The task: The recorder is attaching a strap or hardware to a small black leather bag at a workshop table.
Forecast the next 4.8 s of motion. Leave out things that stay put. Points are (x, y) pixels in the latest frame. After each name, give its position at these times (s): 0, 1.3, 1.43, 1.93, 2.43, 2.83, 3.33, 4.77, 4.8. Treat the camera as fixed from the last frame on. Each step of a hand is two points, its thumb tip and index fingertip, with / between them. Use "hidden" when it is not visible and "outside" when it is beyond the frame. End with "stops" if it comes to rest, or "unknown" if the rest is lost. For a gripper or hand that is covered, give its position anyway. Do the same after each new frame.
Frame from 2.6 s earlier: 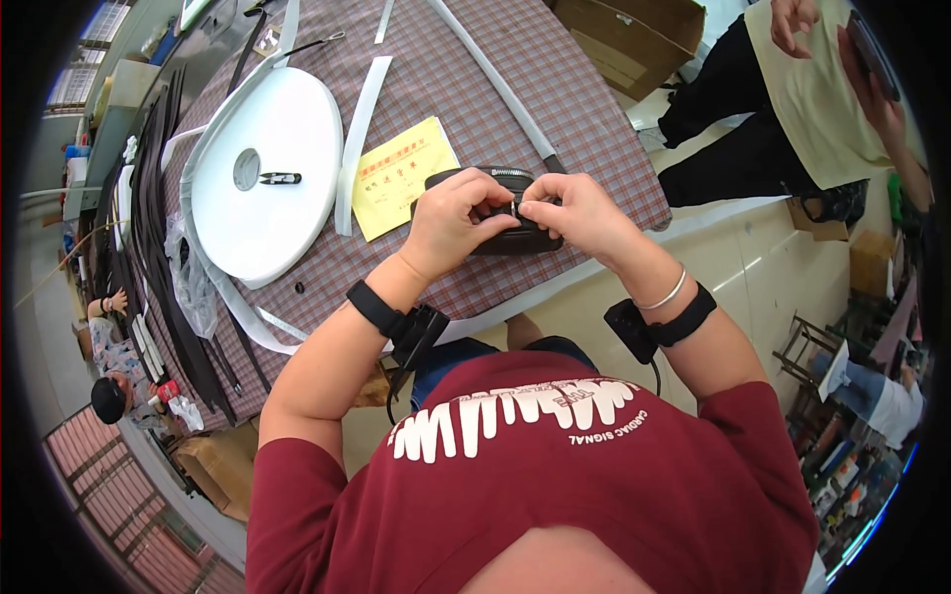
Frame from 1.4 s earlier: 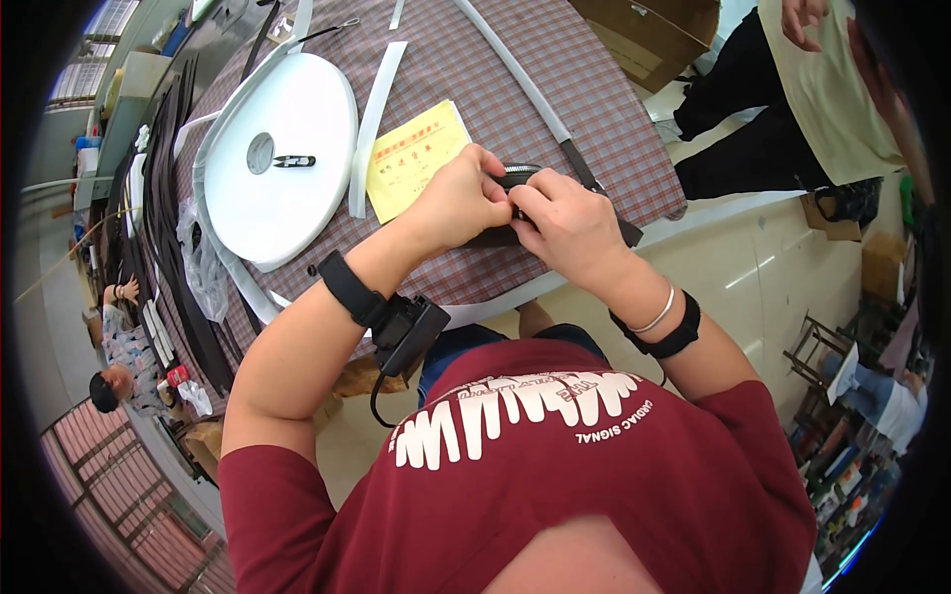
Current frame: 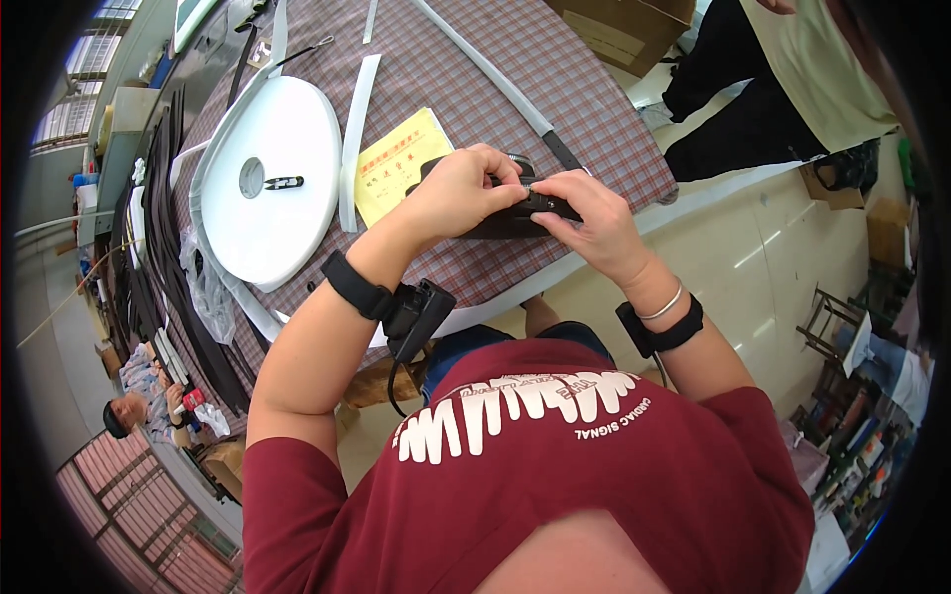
small black leather bag: (487, 200) (466, 196) (465, 198) (465, 205) (473, 204) (478, 203) (480, 198) (512, 209) (509, 208)
black leather and white webbing strap: (572, 172) (573, 171) (573, 172) (564, 169) (564, 184) (586, 177) (597, 174) (615, 146) (613, 148)
left hand: (519, 194)/(512, 195) (524, 202)/(522, 201) (524, 196)/(523, 190) (541, 228)/(546, 199) (533, 232)/(527, 210) (532, 215)/(528, 202) (538, 219)/(539, 202) (498, 242)/(466, 195) (499, 243)/(465, 194)
right hand: (543, 217)/(542, 188) (528, 217)/(535, 190) (526, 218)/(532, 188) (556, 221)/(565, 204) (565, 231)/(578, 225) (563, 211)/(559, 207) (560, 213)/(569, 208) (616, 157)/(597, 125) (615, 160)/(596, 123)

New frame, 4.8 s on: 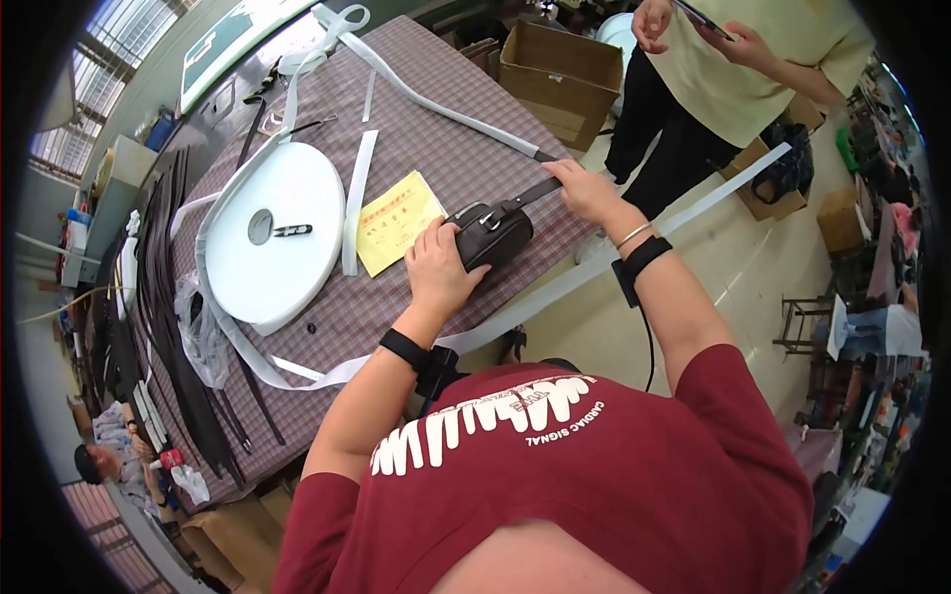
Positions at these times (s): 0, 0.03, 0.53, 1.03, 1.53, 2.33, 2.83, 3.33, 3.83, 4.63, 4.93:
small black leather bag: (489, 238) (486, 237) (474, 235) (476, 242) (489, 243) (474, 248) (469, 249) (478, 249) stops
black leather and white webbing strap: (559, 166) (557, 168) (471, 144) stops
left hand: (480, 268)/(453, 227) (481, 269)/(452, 227) (475, 270)/(446, 216) (484, 289)/(455, 235) (489, 304)/(466, 244) (466, 310)/(445, 250) (458, 318)/(440, 261) (463, 320)/(452, 267) (462, 322)/(444, 265) (449, 347)/(449, 303) (440, 373)/(444, 346)
right hand: (565, 193)/(547, 171) (564, 196)/(546, 169) (541, 267)/(543, 234) (479, 255)/(511, 225) (479, 262)/(528, 232) (464, 277)/(522, 241) (467, 292)/(523, 252) (472, 293)/(518, 256) stops

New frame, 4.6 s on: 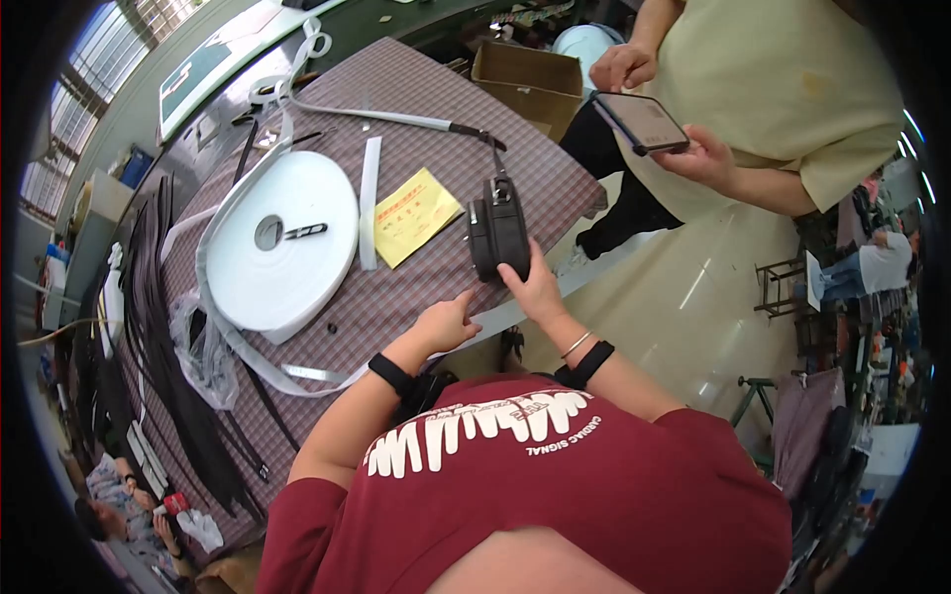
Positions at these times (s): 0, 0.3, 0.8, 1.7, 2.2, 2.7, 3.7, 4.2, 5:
left hand: (475, 330)/(467, 290) (468, 357)/(467, 334) (413, 338)/(409, 336) (401, 341)/(398, 339) stops

